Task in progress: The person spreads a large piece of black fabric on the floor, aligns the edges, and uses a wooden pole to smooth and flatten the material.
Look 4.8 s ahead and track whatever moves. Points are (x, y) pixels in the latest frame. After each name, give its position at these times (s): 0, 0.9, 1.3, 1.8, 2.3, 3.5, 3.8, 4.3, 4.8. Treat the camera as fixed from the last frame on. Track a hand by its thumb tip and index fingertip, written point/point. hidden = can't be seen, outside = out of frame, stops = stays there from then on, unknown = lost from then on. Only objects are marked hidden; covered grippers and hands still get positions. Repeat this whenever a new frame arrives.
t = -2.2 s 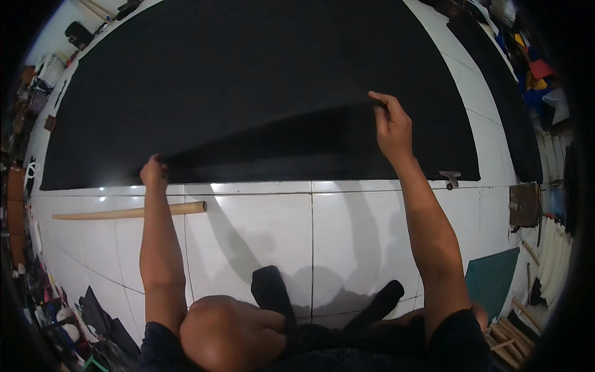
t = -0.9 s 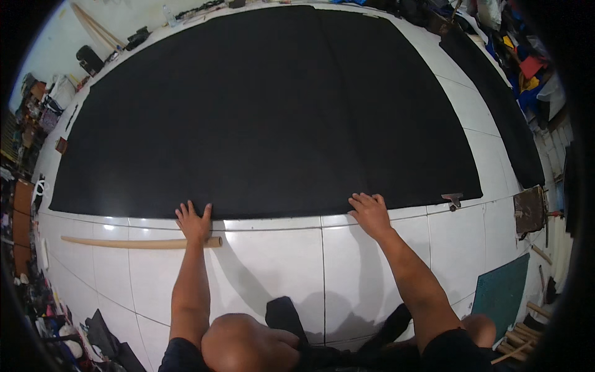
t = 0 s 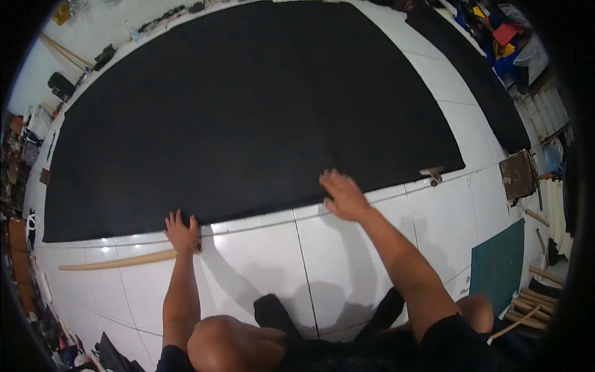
long tan pole: (121, 263) (144, 265) (135, 243) (146, 157) (92, 217) (73, 197) (88, 151) (109, 90) (93, 116)
left hand: (192, 218)/(177, 210) (222, 262)/(223, 264) (197, 283)/(195, 280) (140, 264)/(133, 275) (147, 263)/(139, 274) (155, 261)/(146, 272) (157, 271)/(147, 282) (112, 172)/(102, 179) (118, 177)/(107, 185)
right hand: (327, 199)/(324, 180) (264, 265)/(257, 237) (259, 253)/(247, 238) (246, 186)/(236, 168) (206, 218)/(194, 202) (105, 189)/(101, 182) (137, 136)/(133, 130) (154, 85)/(154, 77) (137, 92)/(135, 90)

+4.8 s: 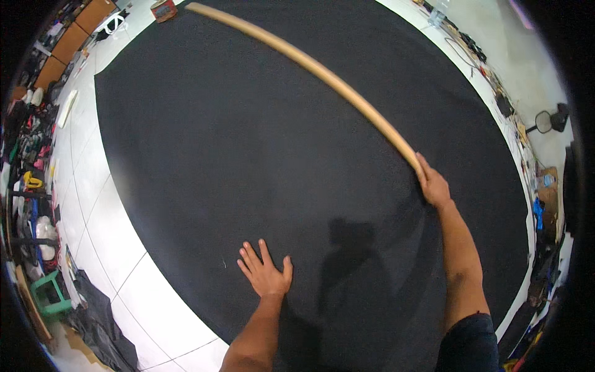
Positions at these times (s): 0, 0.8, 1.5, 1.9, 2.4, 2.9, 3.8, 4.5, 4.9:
large black fabric sheet: (307, 200) (307, 200) (307, 200) (307, 200) (307, 200) (307, 200) (392, 251) (390, 275) (385, 272)
long tan pole: (339, 86) (408, 122) (452, 242) (468, 293) (456, 348) (436, 353) (455, 364) (394, 317) (384, 305)
left hand: (285, 260)/(259, 242) (284, 260)/(259, 241) (260, 279)/(245, 261) outside/(202, 371) outside outside/(201, 371) (308, 370)/(291, 355) (315, 366)/(293, 359) (310, 367)/(305, 359)
right hand: (420, 170)/(419, 153) (439, 265)/(449, 251) (410, 364)/(421, 357) (409, 367)/(419, 361) outside outside outside outside/(406, 364) outside/(403, 365)

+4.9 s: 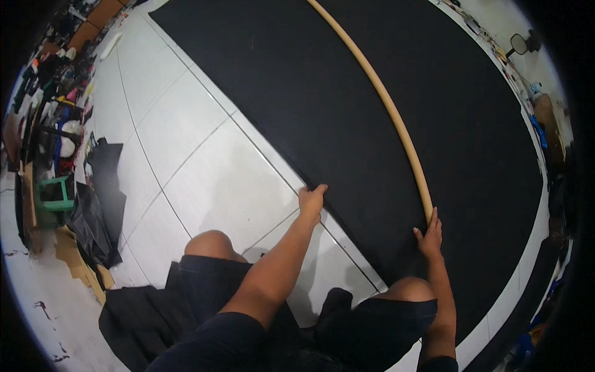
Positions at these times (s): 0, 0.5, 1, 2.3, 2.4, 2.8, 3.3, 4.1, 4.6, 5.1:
large black fabric sheet: (386, 102) (381, 97) (378, 88) (381, 91) (383, 92) (378, 90) (397, 92) stops
long tan pole: (385, 96) (378, 84) (375, 80) (350, 88) (351, 91) (302, 115) (327, 107) (491, 232) (490, 174) (465, 147)
left hand: (325, 184)/(318, 185) (325, 186)/(322, 187) (327, 185)/(323, 184) (331, 186)/(310, 171) (335, 186)/(314, 170) (316, 183)/(302, 178) (332, 198)/(315, 171) (343, 221)/(331, 184) (344, 223)/(341, 185) (347, 229)/(343, 187)
right hand: (417, 230)/(438, 206) (417, 233)/(438, 209) (420, 230)/(438, 208) (412, 246)/(422, 230) (409, 248)/(419, 232) (388, 248)/(396, 227) (390, 252)/(401, 236) (416, 315)/(425, 314) (452, 263)/(462, 258) (421, 252)/(437, 243)

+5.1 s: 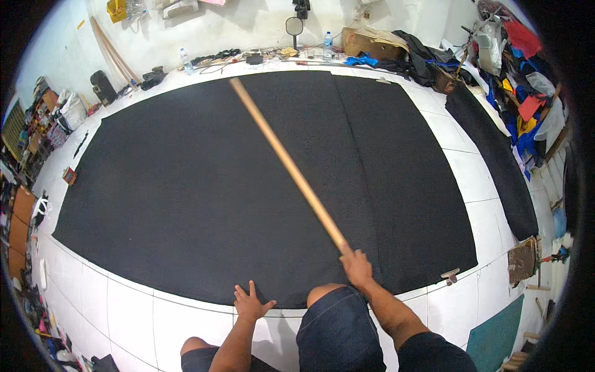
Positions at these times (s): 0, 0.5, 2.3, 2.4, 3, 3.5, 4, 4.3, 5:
long tan pole: (293, 170) (214, 214) (155, 133) (153, 131) (142, 128) (176, 130) (192, 151) (249, 135) (283, 175)
left hand: (277, 303)/(249, 282) (185, 308)/(172, 300) (154, 255)/(141, 258) (154, 255)/(141, 258) (156, 257)/(143, 259) (152, 255)/(138, 256) (147, 255)/(134, 255) (145, 252)/(134, 255) outside
right hand: (343, 260)/(347, 242) (339, 280)/(328, 261) (181, 142)/(183, 134) (177, 141)/(179, 133) (156, 132)/(157, 126) (215, 149)/(216, 139) (249, 184)/(251, 172) (292, 193)/(299, 181) (342, 279)/(348, 264)

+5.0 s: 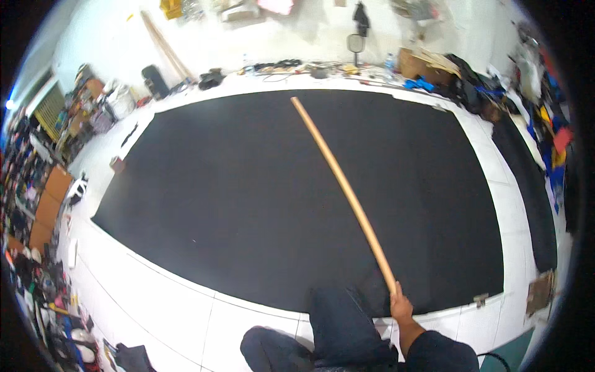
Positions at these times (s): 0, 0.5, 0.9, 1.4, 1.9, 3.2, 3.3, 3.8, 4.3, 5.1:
long tan pole: (351, 197) (430, 213) (439, 211) (480, 199) (409, 254) outside outside outside outside outside
left hand: outside outside (272, 368)/(254, 354) outside outside outside outside outside outside outside
right hand: (393, 294)/(399, 281) (423, 288)/(432, 279) (438, 304)/(445, 297) (483, 333)/(491, 319) unknown

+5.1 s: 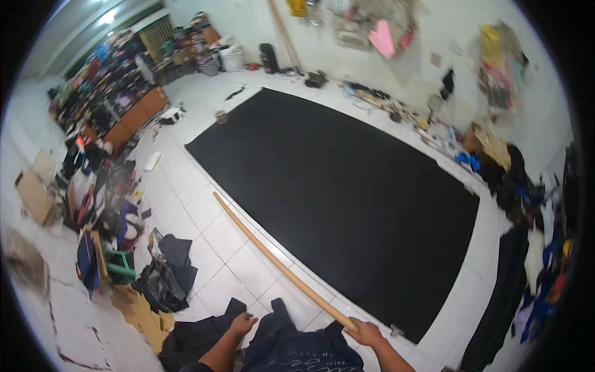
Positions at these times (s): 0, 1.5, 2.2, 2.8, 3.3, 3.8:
long tan pole: (279, 266) (133, 124) (125, 162) (133, 143) (162, 118) (177, 114)
left hand: (260, 319)/(254, 316) (140, 136)/(141, 140) (134, 157)/(135, 160) (125, 138)/(126, 139) (158, 107)/(161, 109) (180, 103)/(183, 105)
right hand: (345, 332)/(351, 320) (152, 110)/(154, 108) (235, 221)/(242, 224) (214, 148)/(217, 152) (196, 193)/(198, 201) (171, 213)/(172, 221)

